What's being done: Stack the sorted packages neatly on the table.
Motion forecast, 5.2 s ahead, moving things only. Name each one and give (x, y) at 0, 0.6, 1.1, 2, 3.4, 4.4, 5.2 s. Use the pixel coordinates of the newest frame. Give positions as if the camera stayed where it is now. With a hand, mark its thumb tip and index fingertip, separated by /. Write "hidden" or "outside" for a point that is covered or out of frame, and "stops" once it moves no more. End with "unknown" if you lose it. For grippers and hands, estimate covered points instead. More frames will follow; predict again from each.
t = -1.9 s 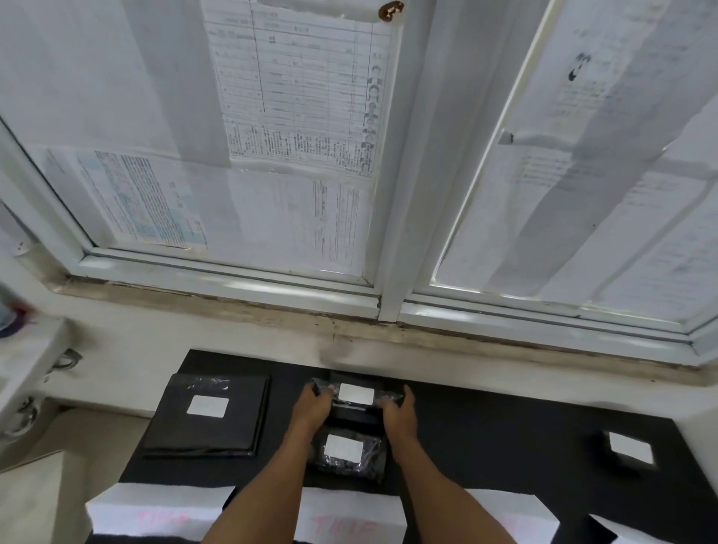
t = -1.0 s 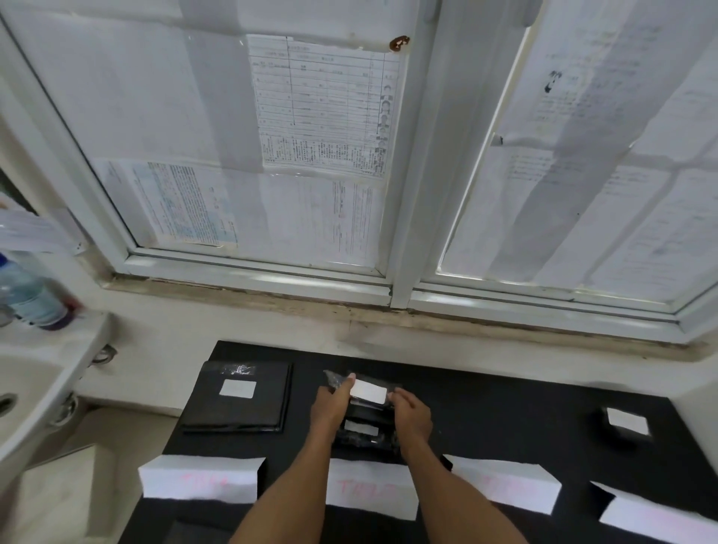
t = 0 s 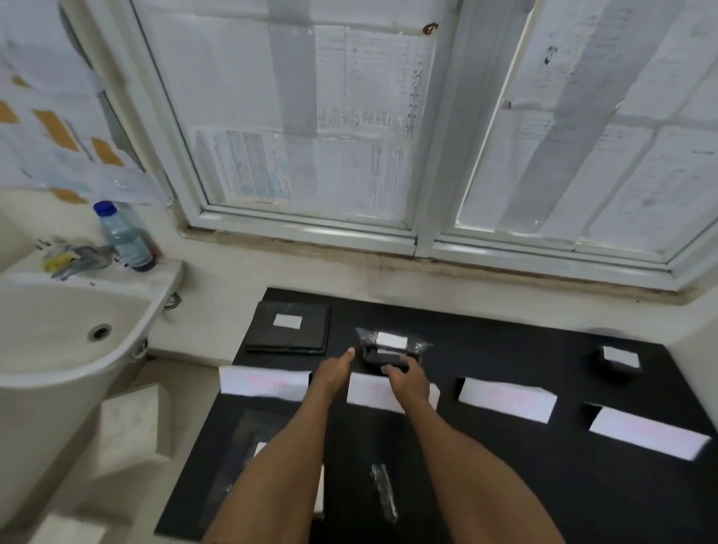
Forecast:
slim small wrapped package with white label: (385, 491) (376, 506) (351, 474) (448, 422) (499, 353) (496, 358) (496, 358)
small narrow black box with white label: (320, 491) (320, 491) (320, 491) (320, 491) (320, 491) (320, 491) (333, 469)
left hand: (353, 348)/(343, 363) (327, 482)/(318, 490) (342, 473)/(342, 443) (426, 427)/(431, 406) (485, 347)/(487, 342) (293, 449)/(297, 432) (292, 485)/(314, 439)
right hand: (385, 368)/(397, 359) (378, 541)/(381, 516) (371, 498)/(354, 483) (461, 437)/(457, 418) (519, 354)/(509, 347) (344, 451)/(352, 430) (334, 501)/(334, 467)

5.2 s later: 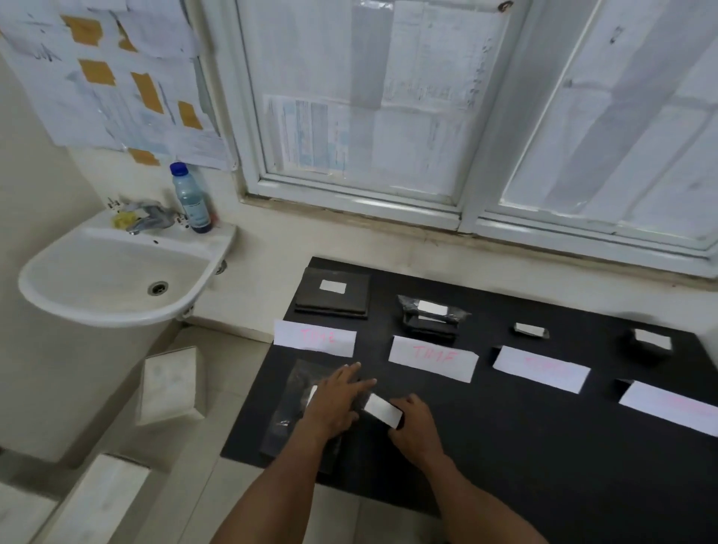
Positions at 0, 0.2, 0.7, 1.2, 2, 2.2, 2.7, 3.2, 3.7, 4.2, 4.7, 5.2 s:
slim small wrapped package with white label: (530, 331) (530, 331) (530, 331) (544, 327) (568, 322) (558, 315) (537, 318) (541, 300) (541, 300) (541, 303) (547, 313) (549, 313)
small narrow black box with white label: (383, 411) (412, 393) (537, 348) (545, 318) (534, 321) (539, 324) (533, 326) stops
left hand: (353, 413)/(373, 377) (397, 399)/(409, 373) (522, 355)/(528, 336) (536, 322)/(537, 309) (525, 320)/(524, 309) (528, 321)/(529, 307) (524, 320)/(525, 310) (520, 311)/(522, 294) (511, 317)/(512, 307) (527, 295)/(527, 305) (531, 319)/(528, 311) (529, 316)/(530, 311)
right hand: (391, 430)/(389, 404) (421, 412)/(417, 386) (547, 367)/(545, 346) (555, 329)/(552, 315) (577, 327)/(576, 322) (564, 321)/(564, 316) (546, 323)/(541, 314) (544, 317)/(542, 297) (552, 319)/(545, 301) (551, 313)/(544, 309) (553, 323)/(546, 315) (553, 324)/(545, 316)

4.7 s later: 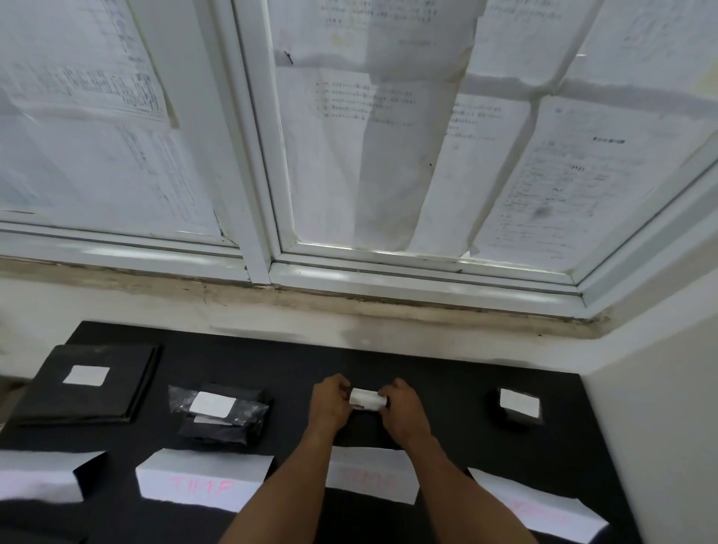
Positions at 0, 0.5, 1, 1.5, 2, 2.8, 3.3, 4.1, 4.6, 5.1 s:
left hand: (351, 405)/(350, 390) (348, 400)/(353, 390) (351, 401)/(353, 386) (346, 405)/(349, 397) (350, 401)/(351, 381) (347, 404)/(353, 393) (352, 406)/(355, 389) (166, 463)/(176, 433) outside outside
right hand: (383, 404)/(378, 390) (383, 406)/(378, 391) (377, 407)/(378, 384) (377, 412)/(376, 399) (375, 411)/(375, 392) (375, 415)/(377, 396) (374, 417)/(375, 390) (214, 461)/(227, 425) outside outside

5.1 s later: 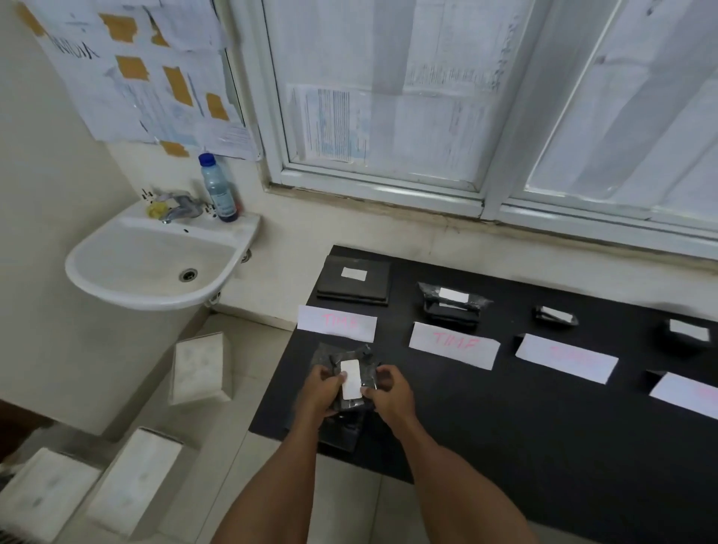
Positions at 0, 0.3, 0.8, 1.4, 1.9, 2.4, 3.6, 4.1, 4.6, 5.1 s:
medium black plastic-wrapped package: (351, 381) (410, 354) (416, 288) (356, 270) (354, 271) (354, 271) (354, 271) (354, 271) (354, 271) hidden
large flat black mailer with white label: (337, 421) (337, 421) (337, 421) (337, 421) (337, 421) (338, 394) (614, 327) (633, 316) (615, 326) (651, 341)
small square black box with white label: (688, 334) (688, 334) (688, 334) (688, 334) (688, 334) (688, 334) (688, 334) (688, 334) (684, 330) (703, 322)
left hand: (344, 377)/(337, 376) (404, 344)/(402, 339) (417, 279)/(402, 277) (346, 261)/(343, 261) (335, 264)/(327, 264) (330, 373)/(311, 366) (602, 323)/(587, 306) (632, 304)/(621, 300) (626, 311)/(615, 306) (669, 331)/(656, 327)
right hand: (361, 394)/(371, 378) (410, 354)/(422, 353) (431, 290)/(437, 296) (371, 274)/(367, 272) (378, 279)/(379, 279) (359, 390)/(369, 385) (672, 341)/(697, 360) outside/(716, 318) (712, 346)/(701, 310) outside

